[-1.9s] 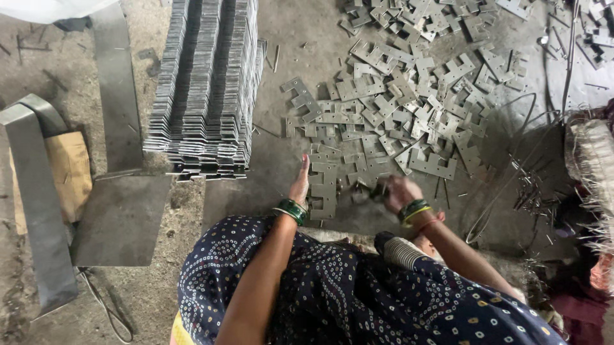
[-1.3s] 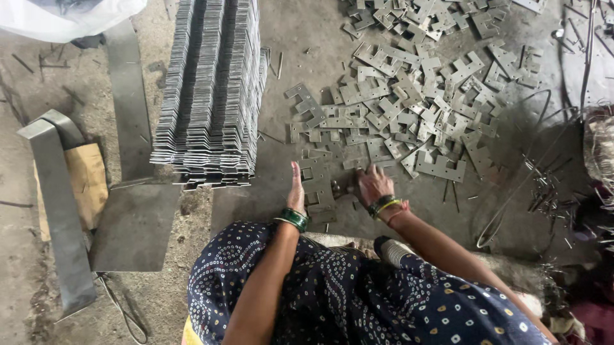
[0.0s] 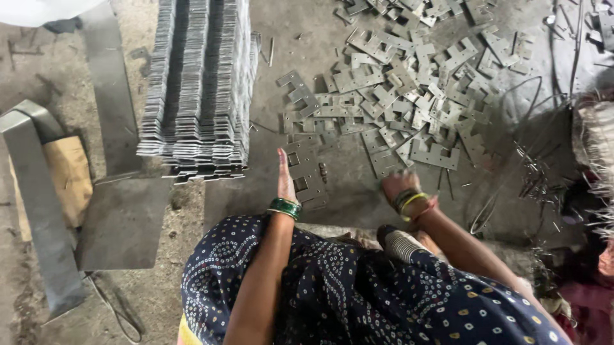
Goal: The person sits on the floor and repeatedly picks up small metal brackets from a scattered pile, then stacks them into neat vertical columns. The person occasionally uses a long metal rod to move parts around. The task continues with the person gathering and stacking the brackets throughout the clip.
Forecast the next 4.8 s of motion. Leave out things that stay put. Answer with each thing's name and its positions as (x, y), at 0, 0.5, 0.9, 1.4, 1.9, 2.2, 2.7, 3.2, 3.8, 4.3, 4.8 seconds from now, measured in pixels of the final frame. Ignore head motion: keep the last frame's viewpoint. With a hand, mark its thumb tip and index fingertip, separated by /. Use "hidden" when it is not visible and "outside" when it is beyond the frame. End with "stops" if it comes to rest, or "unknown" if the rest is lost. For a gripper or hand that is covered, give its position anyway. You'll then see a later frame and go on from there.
bunch of E-shaped metal brackets: (306, 175) (332, 173) (347, 181) (392, 189) (397, 183) (405, 182) (368, 229) (309, 315) (335, 230) (321, 254) (303, 257)
E-shaped metal bracket: (380, 153) (389, 138) (334, 174) hidden hidden hidden hidden hidden hidden hidden hidden
left hand: (280, 158)/(281, 151) (297, 158)/(310, 161) (310, 160)/(321, 159) (349, 179)/(349, 179) (344, 167)/(329, 146) (340, 180)/(351, 162) (318, 169)/(333, 149) (292, 165)/(312, 144) (314, 191)/(315, 160) (171, 165)/(170, 142) (151, 151)/(157, 147)
right hand: (386, 194)/(382, 188) (385, 152)/(388, 142) (361, 172)/(348, 161) (365, 196)/(368, 167) (367, 187)/(371, 161) (376, 183)/(376, 159) (355, 181)/(353, 157) (333, 188)/(332, 158) (339, 196)/(334, 169) (337, 192)/(333, 168) (337, 188)/(330, 168)

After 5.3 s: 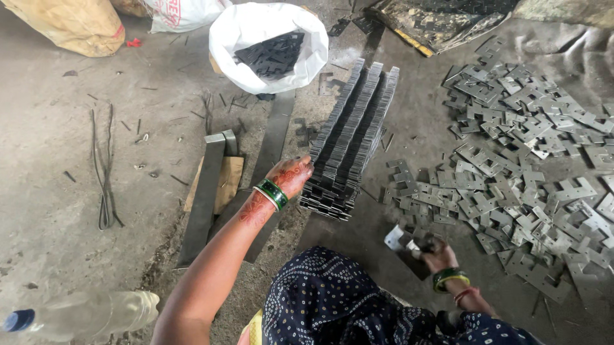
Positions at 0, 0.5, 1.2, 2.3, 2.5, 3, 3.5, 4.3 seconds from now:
bunch of E-shaped metal brackets: (418, 257) (418, 257) (418, 257) (418, 257) (414, 252) (409, 246) (406, 240) hidden
bunch of E-shaped metal brackets: (405, 241) (341, 178) (334, 182) (331, 187) (331, 185) stops
left hand: (307, 169)/(307, 168) (304, 171)/(308, 167) (314, 168)/(312, 173) (309, 168)/(308, 171) (308, 166)/(307, 165) (309, 164)/(302, 153) (307, 161)/(299, 152) (317, 158)/(307, 156)
right hand: (417, 251)/(422, 235) (368, 195)/(368, 178) (343, 207)/(339, 173) (342, 217)/(349, 174) (343, 221)/(353, 174) (412, 259)/(415, 236) (414, 256)/(416, 237) (384, 212)/(386, 205)

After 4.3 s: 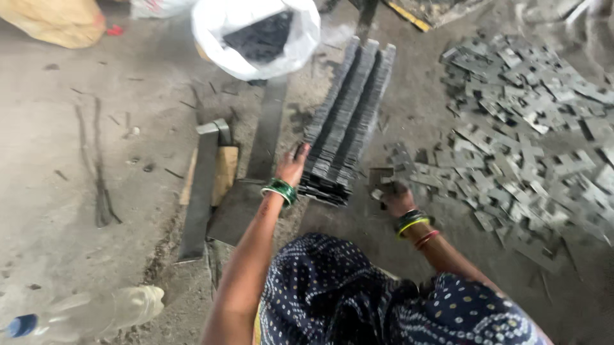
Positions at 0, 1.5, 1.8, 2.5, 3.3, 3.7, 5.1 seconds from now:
bunch of E-shaped metal brackets: hidden hidden hidden (427, 224) (427, 224) hidden (407, 219)
bunch of E-shaped metal brackets: (386, 182) (358, 170) (321, 171) (324, 168) (327, 173) stops
left hand: (304, 146)/(296, 144) (305, 134)/(302, 146) (300, 136)/(301, 139) (307, 161)/(300, 165) (303, 162)/(296, 155) (306, 152)/(302, 152) (323, 166)/(298, 137)
right hand: (378, 195)/(380, 188) (379, 189)/(375, 172) (334, 180)/(332, 166) (325, 202)/(323, 164) (360, 198)/(361, 168) (381, 206)/(382, 194) (415, 233)/(419, 213)

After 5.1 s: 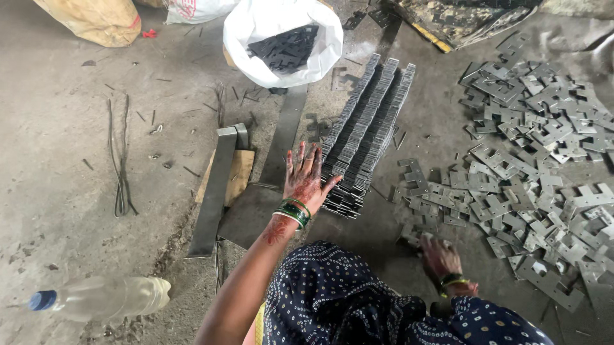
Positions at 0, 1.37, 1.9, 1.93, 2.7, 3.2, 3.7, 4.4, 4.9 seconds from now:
bunch of E-shaped metal brackets: (414, 238) (342, 122) (328, 147) (329, 147) (375, 150) (398, 190) (399, 205) (402, 199) (380, 187)
left hand: (338, 177)/(317, 146) (313, 161)/(314, 168) (314, 161)/(312, 157) (314, 162)/(311, 158) (312, 163)/(313, 159) (308, 165)/(310, 166) (309, 164)/(309, 165) (307, 163)/(302, 167) (301, 170)/(303, 168)
right hand: (421, 253)/(427, 234) (350, 153)/(364, 139) (332, 140)/(340, 124) (330, 141)/(339, 128) (377, 162)/(381, 156) (389, 200)/(393, 205) (382, 203)/(387, 207) (386, 197)/(387, 204) (378, 194)/(385, 198)

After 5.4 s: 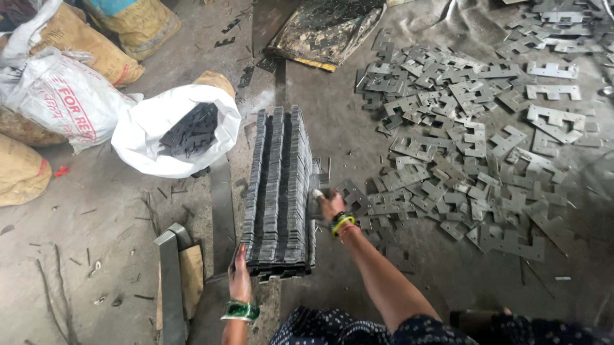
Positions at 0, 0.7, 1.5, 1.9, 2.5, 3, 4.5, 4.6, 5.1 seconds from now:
long flat metal strip with a bent end: (171, 292) (171, 292) (171, 292) (171, 292) (171, 292) (182, 314) (260, 193) (260, 194) (266, 189)
bunch of E-shaped metal brackets: (320, 189) (318, 181) (332, 204) (336, 224) (362, 259) (349, 279) (345, 280) stops
left hand: (243, 255)/(243, 246) (238, 257)/(242, 250) (245, 251)/(252, 244) (246, 244)/(251, 234) (217, 312)/(207, 317) outside (246, 266)/(245, 275) (250, 262)/(252, 271) (263, 255)/(271, 266)
right hand: (320, 189)/(332, 183) (320, 174)/(326, 172) (316, 200)/(321, 199) (319, 217)/(324, 216) (347, 257)/(351, 248) (350, 289)/(350, 273) stops

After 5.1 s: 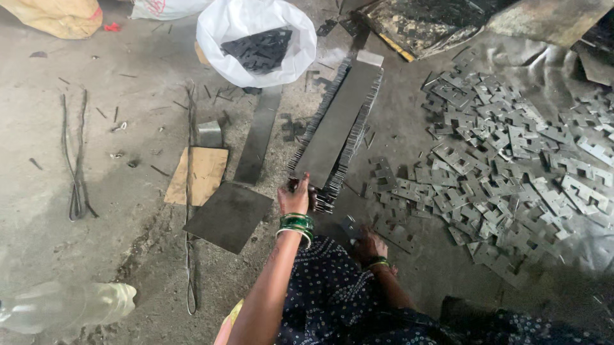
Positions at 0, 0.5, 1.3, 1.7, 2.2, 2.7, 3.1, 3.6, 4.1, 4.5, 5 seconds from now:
long flat metal strip with a bent end: (336, 123) (355, 113) stops
bunch of E-shaped metal brackets: (353, 230) (378, 234) (382, 232) (383, 232) (341, 142) (347, 143) (346, 143) (351, 137) (359, 89) (363, 63) (366, 60)
left hand: (307, 176)/(307, 190) (383, 226)/(375, 221) (411, 222)/(412, 220) (409, 204)/(419, 201) (343, 111)/(351, 104) (333, 141)/(335, 137) (331, 151)/(340, 130) (336, 134)/(344, 129) (353, 85)/(353, 86) (360, 66)/(370, 55) (401, 59)/(425, 20)
right hand: (354, 243)/(357, 232) (370, 237)/(375, 233) (371, 248)/(371, 243) (384, 240)/(383, 235) (340, 153)/(337, 144) (339, 150)/(362, 122) (345, 152)/(363, 123) (377, 122)/(389, 84) (471, 210)/(471, 189) (455, 231)/(454, 223) (493, 267)/(498, 257)

